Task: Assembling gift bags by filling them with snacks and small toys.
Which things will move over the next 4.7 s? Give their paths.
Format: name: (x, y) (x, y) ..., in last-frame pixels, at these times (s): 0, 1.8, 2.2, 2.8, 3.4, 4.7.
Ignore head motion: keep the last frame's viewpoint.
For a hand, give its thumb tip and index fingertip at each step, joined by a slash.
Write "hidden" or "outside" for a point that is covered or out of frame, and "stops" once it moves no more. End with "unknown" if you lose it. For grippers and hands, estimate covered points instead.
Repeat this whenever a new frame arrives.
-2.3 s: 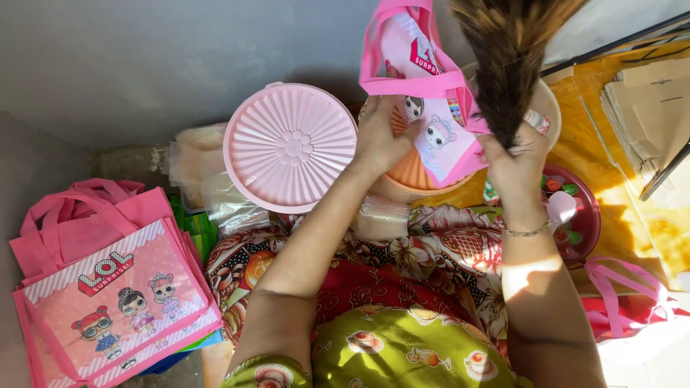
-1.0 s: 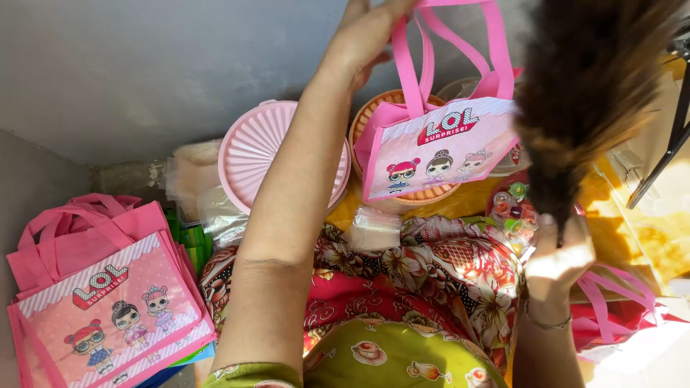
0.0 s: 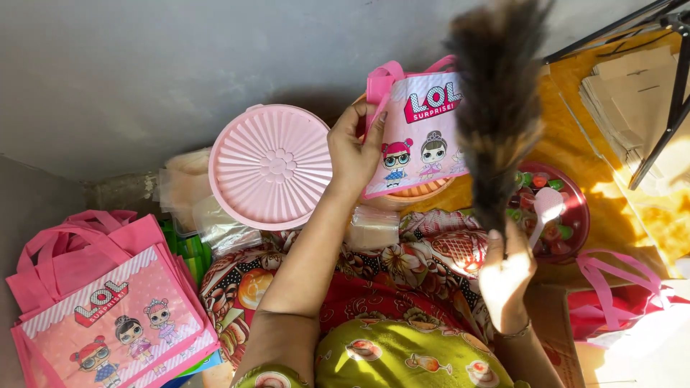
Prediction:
pink LOL Surprise gift bag: (420, 135) (405, 122) (429, 112) (418, 139) (427, 130) (436, 118)
brown feather duster: (498, 108) (433, 197) (398, 168) (480, 111) (518, 103) (416, 156)
left hand: (384, 116)/(379, 116) (347, 105)/(359, 111) (361, 119)/(374, 109) (365, 110)/(380, 110) (338, 104)/(385, 98) (352, 113)/(372, 110)
right hand: (500, 227)/(497, 206) (495, 264)/(487, 250) (478, 250)/(468, 230) (506, 209)/(505, 190) (507, 214)/(508, 188) (464, 248)/(459, 227)

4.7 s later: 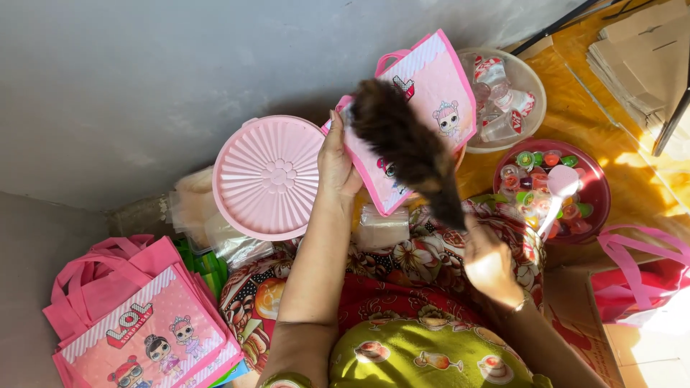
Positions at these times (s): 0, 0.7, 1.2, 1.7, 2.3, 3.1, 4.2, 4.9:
pink LOL Surprise gift bag: (418, 110) (409, 106) (405, 121) (403, 126) (404, 126) (398, 116) (415, 148) (424, 136)
brown feather duster: (410, 149) (427, 174) (493, 91) (524, 72) (524, 122) (426, 199) (471, 139) (472, 108)
left hand: (334, 117)/(354, 111) (338, 93)/(358, 97) (348, 58)/(360, 56) (347, 63)/(348, 41) (358, 139)/(361, 131) (346, 114)/(349, 120) (393, 164)/(389, 150) (394, 203)/(400, 191)
right hand: (470, 236)/(462, 215) (487, 247)/(484, 243) (522, 186)/(519, 164) (576, 136)/(574, 117) (537, 214)/(539, 199) (503, 265)/(505, 251) (567, 204)/(571, 222) unknown

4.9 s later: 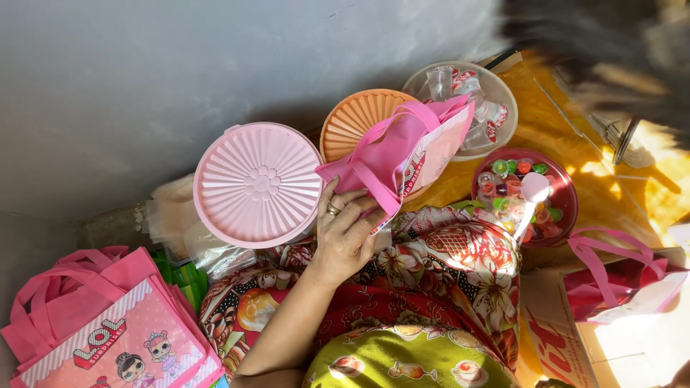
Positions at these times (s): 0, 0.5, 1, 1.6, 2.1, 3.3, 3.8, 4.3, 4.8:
pink LOL Surprise gift bag: (410, 156) (392, 158) (390, 148) (363, 169) (372, 141) (372, 115) (357, 139) (374, 107) (370, 122)
brown feather duster: (454, 125) (456, 99) (480, 139) (406, 156) (467, 142) (395, 170) (403, 164) (410, 159) (410, 214)
left hand: (381, 224)/(387, 212) (349, 174)/(344, 174) (339, 153)/(313, 158) (353, 181)/(350, 178) (313, 159)/(327, 162) (374, 199)/(388, 187) (387, 206)/(350, 172) (334, 134)/(344, 121) (326, 123)/(333, 121)

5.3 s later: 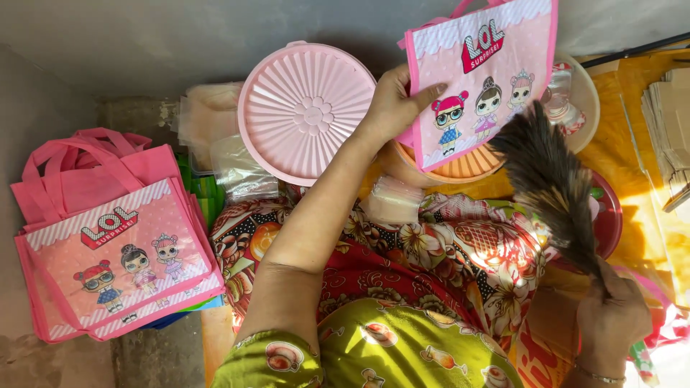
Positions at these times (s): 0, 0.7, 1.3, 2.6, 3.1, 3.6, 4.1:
pink LOL Surprise gift bag: (482, 81) (491, 95) (481, 98) (503, 120) (492, 165) (479, 153) (511, 124)
brown feather duster: (550, 183) (436, 127) (420, 131) (654, 113) (531, 153) (563, 135) (502, 196)
left hand: (441, 93)/(436, 84) (404, 124)/(412, 103) (410, 111)/(413, 104) (473, 177)/(495, 167) (460, 223)/(471, 214) (458, 205)/(487, 183) (443, 137)/(455, 123)
right hand: (598, 279)/(603, 259) (483, 239)/(480, 215) (494, 237)/(486, 210) outside (651, 216)/(633, 184) (680, 222)/(665, 196) (519, 231)/(516, 214)

